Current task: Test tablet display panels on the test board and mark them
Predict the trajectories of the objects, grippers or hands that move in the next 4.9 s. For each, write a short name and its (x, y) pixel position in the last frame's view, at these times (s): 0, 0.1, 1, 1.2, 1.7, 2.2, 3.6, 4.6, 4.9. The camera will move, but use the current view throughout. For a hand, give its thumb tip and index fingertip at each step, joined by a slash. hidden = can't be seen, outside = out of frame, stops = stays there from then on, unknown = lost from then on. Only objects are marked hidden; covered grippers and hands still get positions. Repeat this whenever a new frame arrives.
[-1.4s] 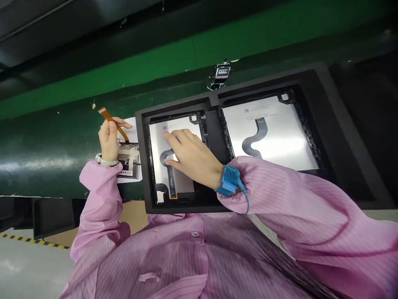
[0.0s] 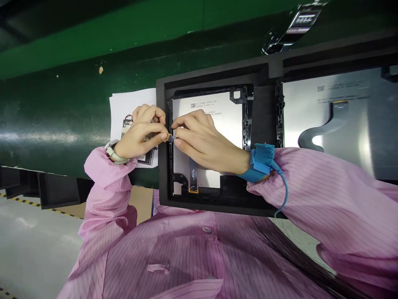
tablet display panel with grey ribbon cable: (210, 143) (210, 143) (210, 143) (210, 143) (210, 143) (210, 143) (210, 143) (168, 158) (144, 156)
orange flex cable: (168, 136) (168, 136) (171, 136) (170, 137) (171, 137) (171, 137) (144, 129) hidden hidden
left hand: (171, 136)/(163, 142) (171, 136)/(163, 142) (174, 136)/(163, 142) (174, 136)/(165, 143) (173, 134)/(164, 143) (175, 139)/(164, 142) (144, 163)/(149, 147) (108, 166)/(121, 121) (108, 156)/(107, 122)
right hand: (174, 140)/(175, 146) (174, 140)/(174, 145) (176, 138)/(174, 144) (178, 137)/(176, 145) (177, 138)/(176, 145) (176, 139)/(176, 145) (246, 181)/(247, 157) outside/(154, 201) (135, 255)/(127, 186)

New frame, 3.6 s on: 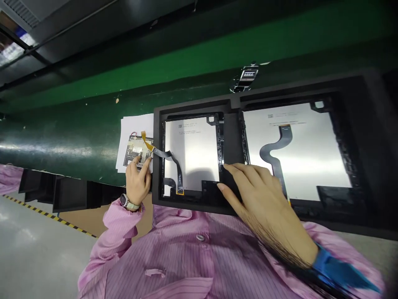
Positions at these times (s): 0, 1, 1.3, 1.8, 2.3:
tablet display panel with grey ribbon cable: (192, 156) (152, 156) (141, 157) (159, 151) (176, 146)
left hand: (146, 170)/(150, 158) (118, 157)/(128, 134) (118, 156)/(120, 135) unknown
right hand: (220, 184)/(224, 167) (141, 245)/(140, 178) (128, 228)/(129, 179) (171, 191)/(171, 157) (159, 175)/(159, 122)

